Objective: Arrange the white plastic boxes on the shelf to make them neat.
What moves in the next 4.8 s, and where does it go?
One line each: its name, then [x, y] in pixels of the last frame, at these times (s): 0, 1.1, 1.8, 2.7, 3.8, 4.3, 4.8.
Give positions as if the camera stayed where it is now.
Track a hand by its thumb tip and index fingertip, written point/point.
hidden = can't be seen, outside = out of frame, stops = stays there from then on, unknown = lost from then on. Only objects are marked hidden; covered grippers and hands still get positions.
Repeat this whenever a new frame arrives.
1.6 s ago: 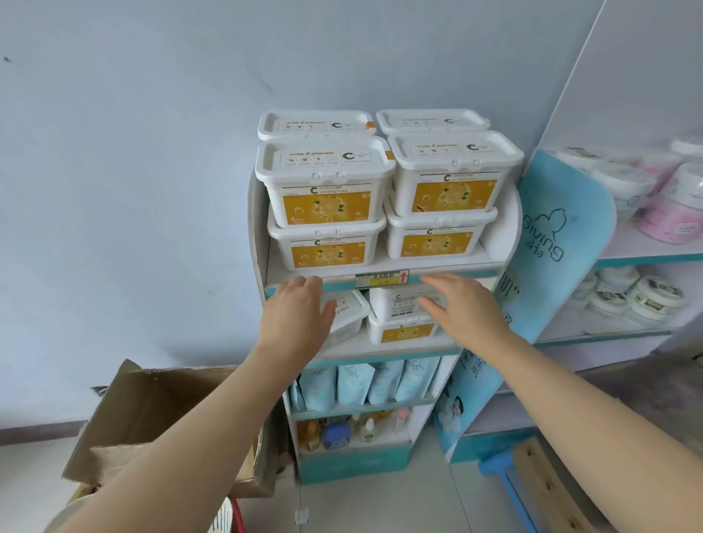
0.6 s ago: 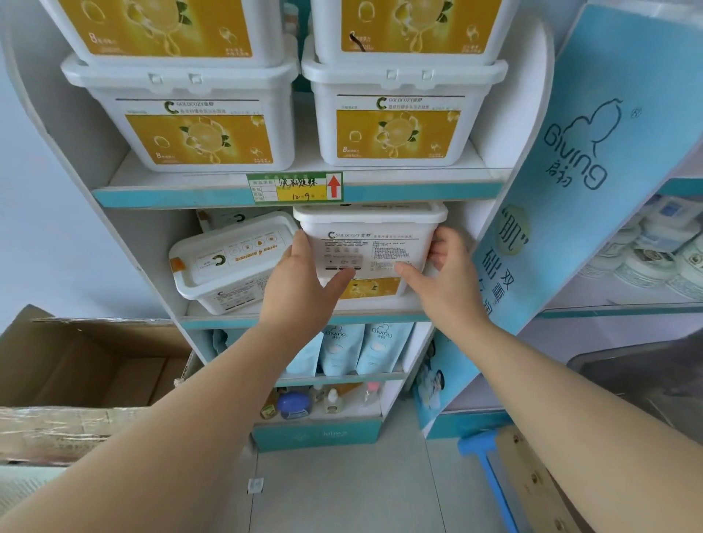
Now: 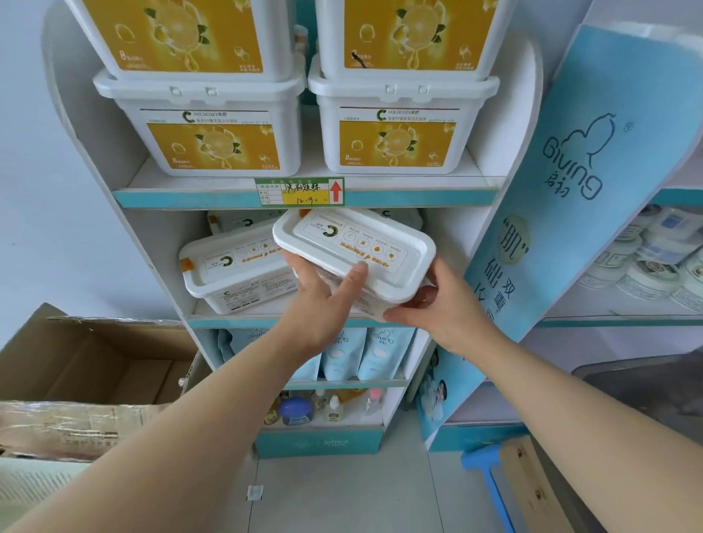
white plastic box with yellow label: [355, 258] [344, 237] [373, 236] [394, 233] stops
white plastic box with yellow label: [236, 269] [236, 269] [236, 269] [236, 269] [240, 258] [219, 315] [173, 358]
white plastic box with yellow label: [239, 221] [239, 221] [239, 221] [239, 221] [239, 221] [239, 221] [257, 232]
left hand: [360, 260]/[290, 237] [350, 266]/[306, 231] [335, 251]/[313, 215] [338, 263]/[331, 280] [199, 261]/[181, 264] [196, 291]/[207, 307] [146, 320]/[158, 336]
right hand: [384, 317]/[401, 257] [366, 257]/[396, 205] [399, 256]/[417, 240] [411, 273]/[424, 259] [282, 239]/[293, 233] [252, 266]/[243, 268] [269, 241]/[268, 220]

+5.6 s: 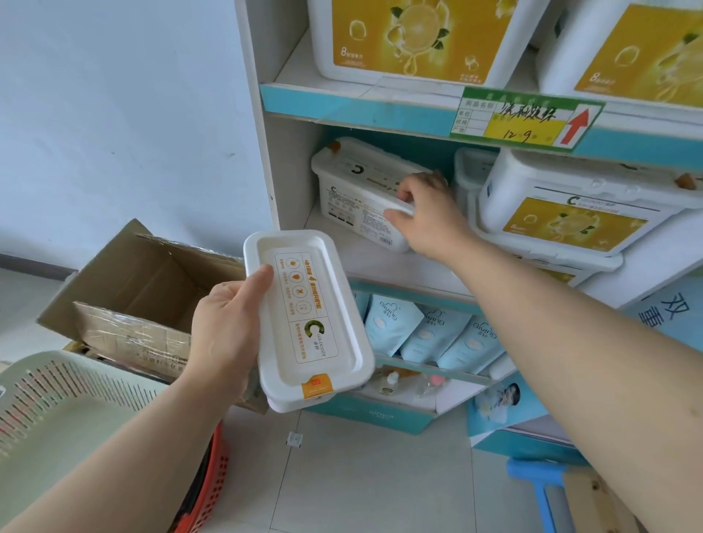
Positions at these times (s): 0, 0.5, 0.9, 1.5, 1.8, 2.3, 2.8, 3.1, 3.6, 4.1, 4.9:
white plastic box with yellow label: [306, 316] [296, 325] [287, 330] [287, 326] [288, 328] [295, 321] [337, 306] [388, 260] [373, 227] [368, 215] [377, 214]
white plastic box with yellow label: [370, 192] [366, 207] [352, 204] [355, 190] [355, 190] [368, 181] [376, 172] [382, 157] stops
left hand: [269, 267]/[280, 284] [255, 276]/[272, 291] [249, 279]/[260, 293] [249, 276]/[258, 289] [252, 279]/[264, 292] [258, 270]/[270, 282] [296, 258]/[311, 277] [336, 211]/[352, 244] [341, 196]/[352, 227] [354, 204]/[321, 221] [473, 249]/[457, 269]
right hand: [387, 214]/[400, 204] [374, 234]/[396, 190] [369, 230]/[379, 191] [340, 211]/[361, 209] [365, 217]/[371, 190] [379, 191]/[395, 172] [403, 194]/[407, 167] [439, 211]/[427, 226] [404, 249]/[415, 214] [405, 231]/[411, 214] [574, 264]/[608, 262]

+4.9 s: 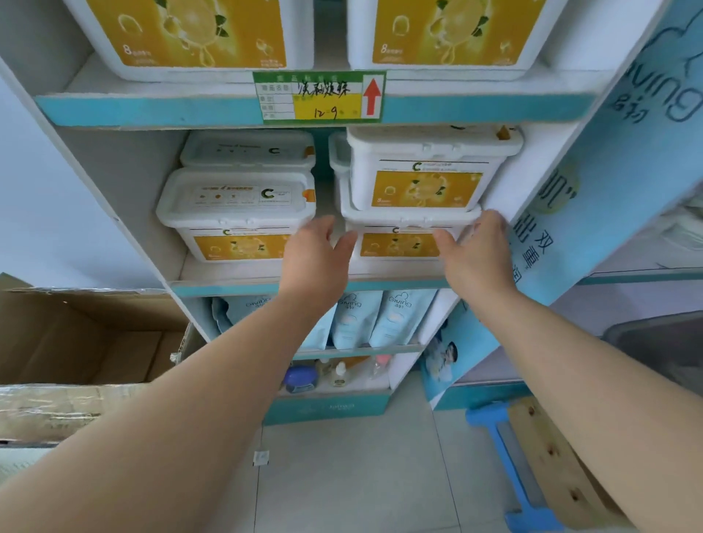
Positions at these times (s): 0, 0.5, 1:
white plastic box with yellow label: [428, 170] [403, 170] [399, 169]
left hand: [346, 228]/[333, 251] [338, 215]/[336, 223] [331, 197]/[331, 235]
right hand: [440, 223]/[470, 216] [432, 216]/[440, 217] [431, 206]/[434, 199]

